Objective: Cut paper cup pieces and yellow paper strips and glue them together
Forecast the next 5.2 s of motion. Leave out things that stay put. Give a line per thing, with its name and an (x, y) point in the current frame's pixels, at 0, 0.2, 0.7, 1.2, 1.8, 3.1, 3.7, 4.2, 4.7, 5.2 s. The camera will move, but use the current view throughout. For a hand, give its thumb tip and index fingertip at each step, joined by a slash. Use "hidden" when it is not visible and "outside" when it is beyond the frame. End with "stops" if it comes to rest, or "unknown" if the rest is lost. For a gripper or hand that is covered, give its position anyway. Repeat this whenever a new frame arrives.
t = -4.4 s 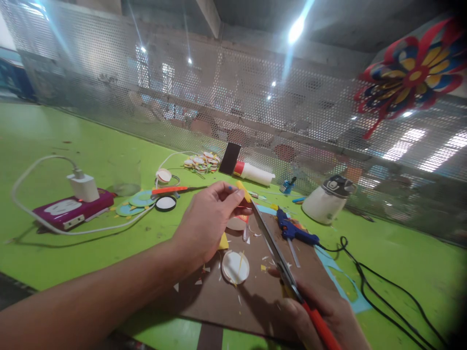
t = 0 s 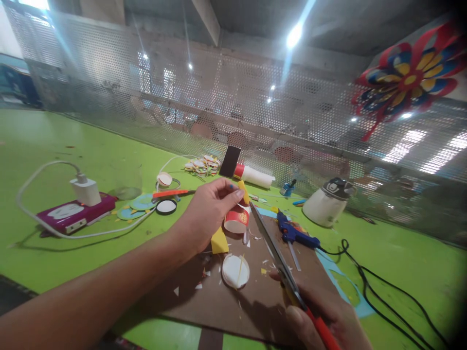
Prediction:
small yellow paper strip: (244, 193) (243, 192) (243, 192) (251, 202) (258, 208) (259, 219) stops
left hand: (250, 191)/(242, 197) (248, 191)/(240, 196) (249, 192)/(241, 196) (255, 200)/(249, 207) (263, 210)/(255, 215) (263, 226)/(258, 226) (262, 226)/(258, 226) (263, 227)/(259, 227) stops

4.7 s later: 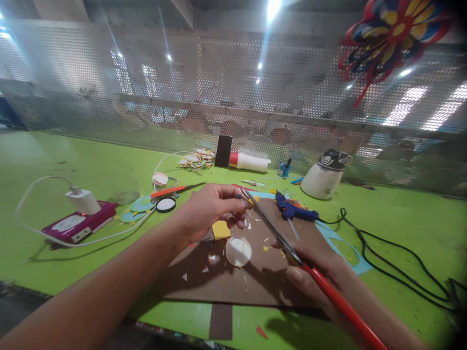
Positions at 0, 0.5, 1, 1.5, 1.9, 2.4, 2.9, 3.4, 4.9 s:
large scissors with red and yellow handles: (290, 253) (291, 253) (291, 253) (295, 236) (290, 232) (290, 243) (291, 255) stops
small yellow paper strip: (250, 202) (251, 203) (251, 204) (252, 201) (243, 192) (239, 180) (241, 181) (240, 182) (234, 176)
left hand: (253, 206)/(250, 209) (253, 206)/(253, 209) (254, 207)/(253, 211) (257, 204)/(252, 209) (247, 188)/(243, 192) (239, 178)/(237, 180) (243, 182)/(239, 182) (244, 183)/(246, 185) (239, 179)/(239, 183)
right hand: (283, 267)/(281, 277) (284, 266)/(284, 278) (283, 267)/(273, 258) (288, 244)/(279, 238) (288, 247)/(275, 244) unknown

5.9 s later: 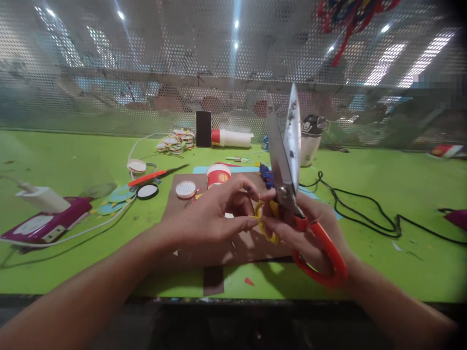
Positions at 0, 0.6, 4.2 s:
large scissors with red and yellow handles: (289, 202) (312, 171) (255, 212)
small yellow paper strip: (258, 220) (255, 187) (207, 156)
left hand: (265, 224)/(261, 206) (259, 195)/(260, 197) (204, 148)/(206, 155)
right hand: (267, 220)/(262, 202) (271, 193)/(273, 171) (263, 212)/(238, 222)

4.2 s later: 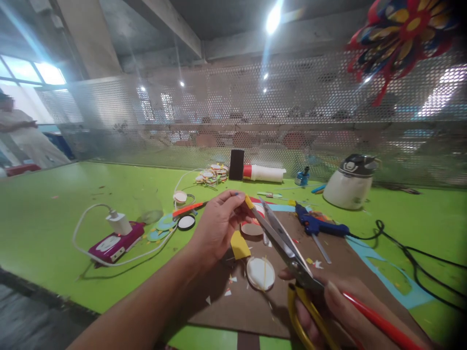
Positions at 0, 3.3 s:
small yellow paper strip: (249, 203) (257, 216)
left hand: (247, 196)/(248, 202) (262, 208)/(260, 209)

